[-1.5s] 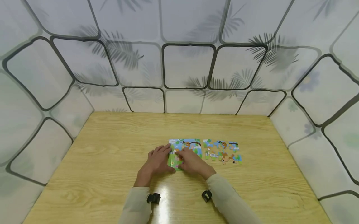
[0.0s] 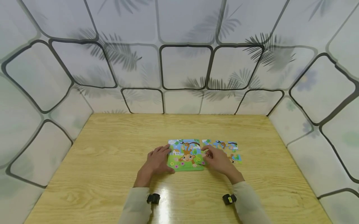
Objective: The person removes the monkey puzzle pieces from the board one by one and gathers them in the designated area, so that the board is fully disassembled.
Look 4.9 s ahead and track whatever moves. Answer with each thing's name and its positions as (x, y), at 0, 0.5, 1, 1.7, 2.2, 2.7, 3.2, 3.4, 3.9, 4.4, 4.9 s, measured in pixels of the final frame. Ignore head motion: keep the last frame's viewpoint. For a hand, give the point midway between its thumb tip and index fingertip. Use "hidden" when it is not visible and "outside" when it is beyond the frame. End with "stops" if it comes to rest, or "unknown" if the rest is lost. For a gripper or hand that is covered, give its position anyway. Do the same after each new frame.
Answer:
green corner puzzle piece with yellow and pink flowers: (200, 161) (210, 166) (211, 170) hidden hidden hidden hidden hidden (211, 171) stops
green edge puzzle piece with monkey's chin: (185, 166) (185, 166) (185, 166) (185, 166) (185, 166) (183, 166) (185, 164) (187, 162) (204, 162) (216, 165) (226, 171)
right hand: (202, 154) (209, 160) (211, 163) (192, 162) (185, 162) (185, 163) (186, 162) (188, 159) (203, 158) (217, 159) (227, 166)

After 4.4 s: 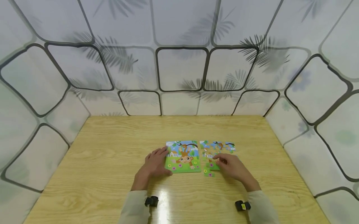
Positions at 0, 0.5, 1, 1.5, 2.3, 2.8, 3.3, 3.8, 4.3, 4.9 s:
green edge puzzle piece with monkey's chin: (214, 166) (224, 172) (222, 173) stops
green corner puzzle piece with monkey's hand: (195, 167) (195, 167) (195, 167) (195, 167) (194, 164) (194, 164) (197, 164) (214, 164) (234, 167) (237, 173)
right hand: (214, 160) (225, 167) (223, 167) (208, 162) (192, 163) (192, 161) (196, 157) (212, 156) (231, 161) (235, 166)

